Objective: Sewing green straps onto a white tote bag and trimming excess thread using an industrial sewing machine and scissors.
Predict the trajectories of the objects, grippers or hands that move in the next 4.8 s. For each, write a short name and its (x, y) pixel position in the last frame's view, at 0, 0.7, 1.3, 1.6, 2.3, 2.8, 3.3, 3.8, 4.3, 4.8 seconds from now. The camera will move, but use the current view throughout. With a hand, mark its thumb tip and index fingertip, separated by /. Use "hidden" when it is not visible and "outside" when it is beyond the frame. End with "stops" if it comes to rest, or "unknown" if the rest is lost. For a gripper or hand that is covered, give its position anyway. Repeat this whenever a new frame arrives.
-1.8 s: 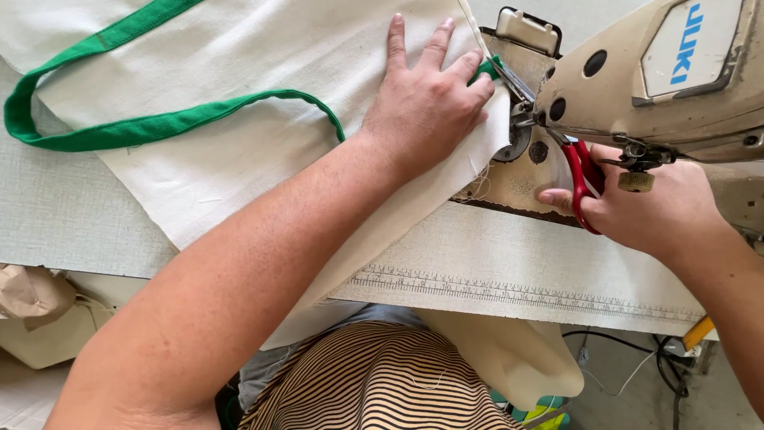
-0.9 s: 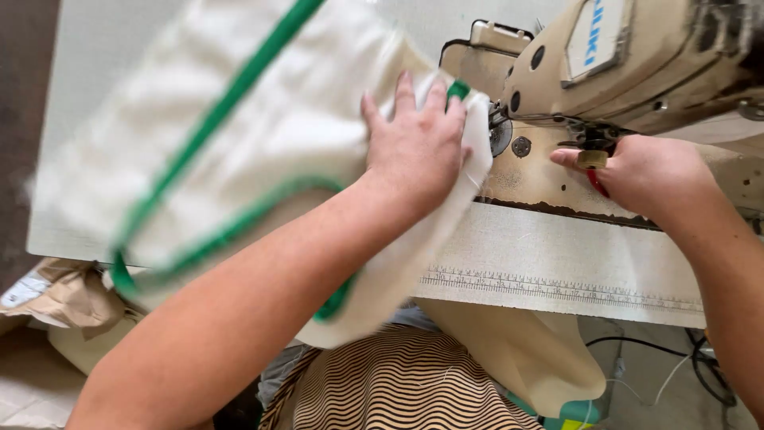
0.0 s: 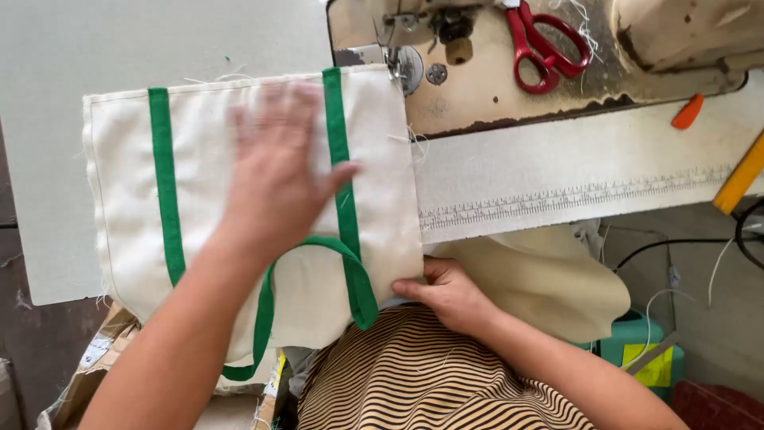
white tote bag with green straps: (257, 215) (257, 220) (257, 208) (252, 180) (243, 159) (242, 131) (253, 139) (251, 127) (246, 120) (241, 67)
left hand: (357, 164)/(314, 86) (396, 184)/(381, 107) (397, 180)/(381, 94) (395, 147)/(379, 61) (393, 150)/(381, 64) (388, 114)/(374, 25) (388, 249)/(379, 251) (399, 283)/(370, 217) (390, 258)/(380, 219) (385, 203)/(377, 163)
right hand: (396, 286)/(386, 275) (412, 216)/(422, 196) (399, 182)/(402, 138) (394, 155)/(399, 107) (398, 228)/(405, 180) (392, 199)/(396, 144) (436, 239)/(430, 230) (415, 242)/(409, 234) (407, 242)/(407, 235) (403, 178)/(402, 172)

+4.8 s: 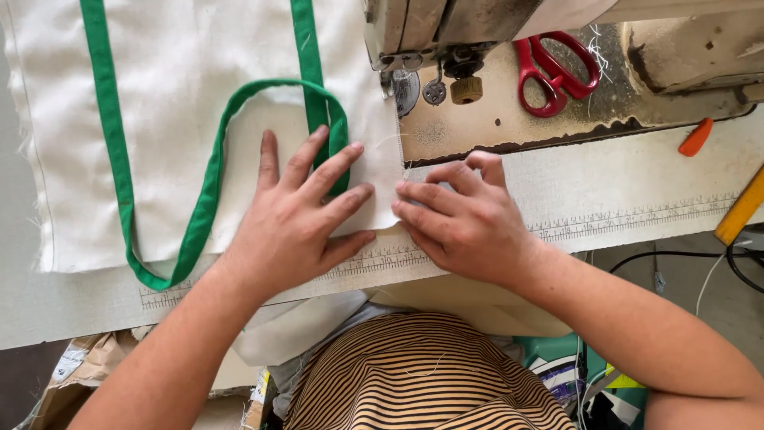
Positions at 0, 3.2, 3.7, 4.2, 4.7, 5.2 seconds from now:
white tote bag with green straps: (209, 90) (73, 51) (226, 237) (197, 296) (190, 302) (183, 295)
red-handled scissors: (544, 57) (544, 57) (544, 57) (526, 180) (409, 344) (392, 318)
left hand: (376, 237)/(367, 192) (283, 54)/outside (280, 121)/(230, 42) (342, 237)/(268, 145) (346, 270)/(279, 160) (334, 270)/(274, 160)

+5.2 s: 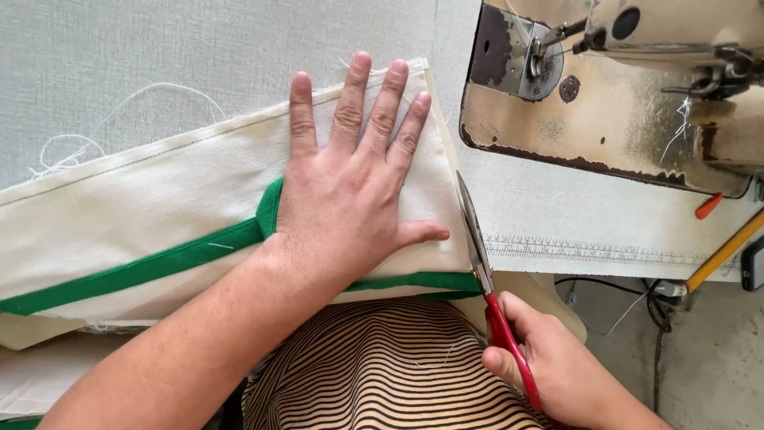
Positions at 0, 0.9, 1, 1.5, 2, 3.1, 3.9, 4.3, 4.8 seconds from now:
white tote bag with green straps: (251, 221) (253, 208) (253, 210) (251, 211) (234, 203) (342, 79) (373, 79) (362, 60) (400, 84)
red-handled scissors: (492, 301) (473, 250) (473, 248) (470, 220) (514, 222) (716, 145) stops
left hand: (448, 238)/(427, 92) (444, 237)/(417, 82) (444, 237)/(419, 82) (444, 234)/(422, 81) (438, 223)/(407, 67) (517, 161)/(525, 155) (549, 34)/outside (542, 29)/outside (504, 136)/(493, 155)
right hand: (478, 348)/(499, 345) (460, 303)/(479, 310) (467, 302)/(467, 303) (458, 275)/(473, 285) (499, 277)/(514, 289) (531, 156)/(531, 131) (559, 158)/(550, 139) (550, 149)/(536, 133) (569, 148)/(534, 137)

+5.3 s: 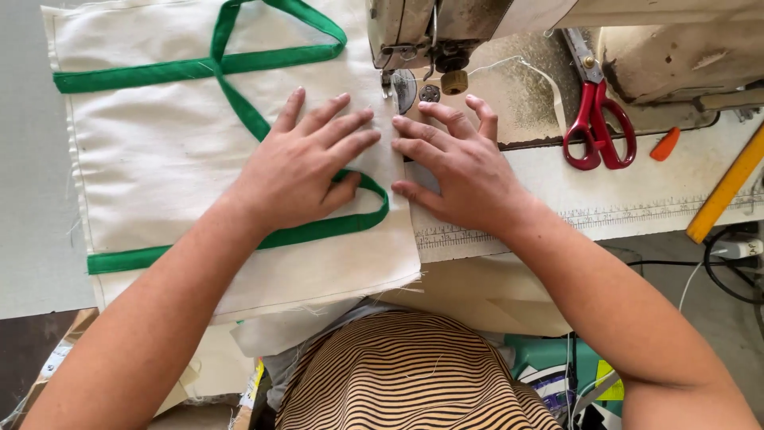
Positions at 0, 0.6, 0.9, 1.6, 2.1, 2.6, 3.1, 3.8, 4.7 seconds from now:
white tote bag with green straps: (233, 149) (232, 155) (234, 146) (235, 100) (215, 73) (225, 74) (100, 185) (113, 225) (124, 217)
red-handled scissors: (593, 96) (593, 96) (593, 96) (593, 96) (593, 96) (593, 96) (593, 96) (381, 305) (296, 263)
left hand: (365, 187)/(375, 143) (401, 229)/(386, 175) (402, 233)/(388, 167) (393, 188)/(379, 124) (394, 150)/(370, 96) (403, 124)/(386, 31) (299, 195)/(244, 104) (307, 221)/(220, 141) (286, 213)/(217, 113)
right hand: (392, 188)/(396, 147) (411, 277)/(406, 271) (413, 274)/(404, 266) (397, 240)/(393, 220) (554, 201)/(529, 148) unknown

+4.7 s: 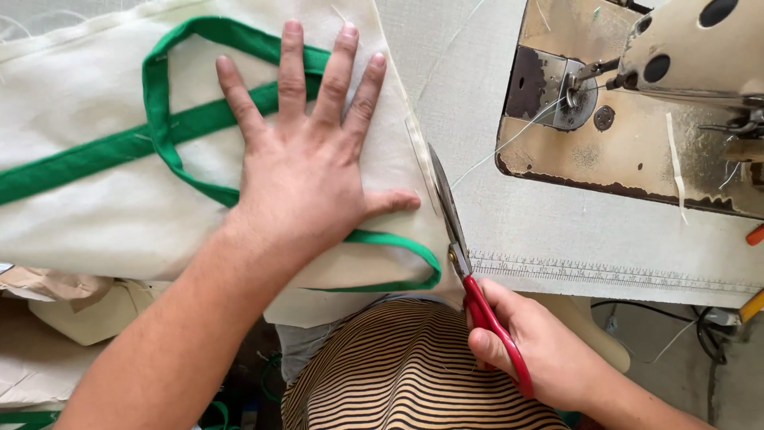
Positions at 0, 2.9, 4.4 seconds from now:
white tote bag with green straps: (209, 149) outside outside
red-handled scissors: (470, 284) hidden (726, 216)
left hand: (423, 203)/(380, 53) (138, 376)/(90, 391) (480, 309)/(459, 264)
right hand: (471, 336)/(477, 335) (347, 346)/(331, 289) (582, 385)/(572, 349)

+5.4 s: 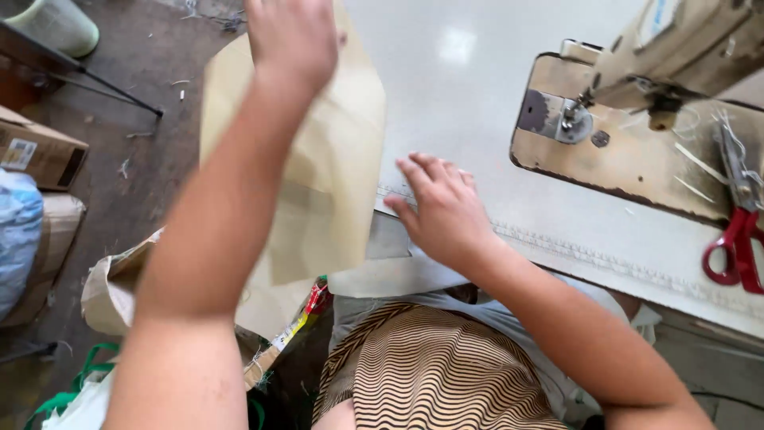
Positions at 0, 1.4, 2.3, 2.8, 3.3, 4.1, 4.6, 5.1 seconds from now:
beige fabric sheet: (298, 155) (435, 150) (427, 167) (431, 175) stops
white fabric panel with green strap: (388, 265) (388, 265) (383, 265) (381, 264) (377, 277) (377, 283) outside (320, 311)
left hand: (341, 33)/(320, 16) (533, 187)/(522, 120) (537, 187)/(524, 119) (358, 284)/(352, 271) (318, 307)/(310, 295) (322, 303)/(328, 319) unknown
right hand: (388, 198)/(401, 161) (541, 220)/(550, 202) (540, 202)/(548, 187) (420, 236)/(428, 229) (413, 314)/(412, 306) (313, 230)/(311, 214) outside (619, 404)/(601, 342)

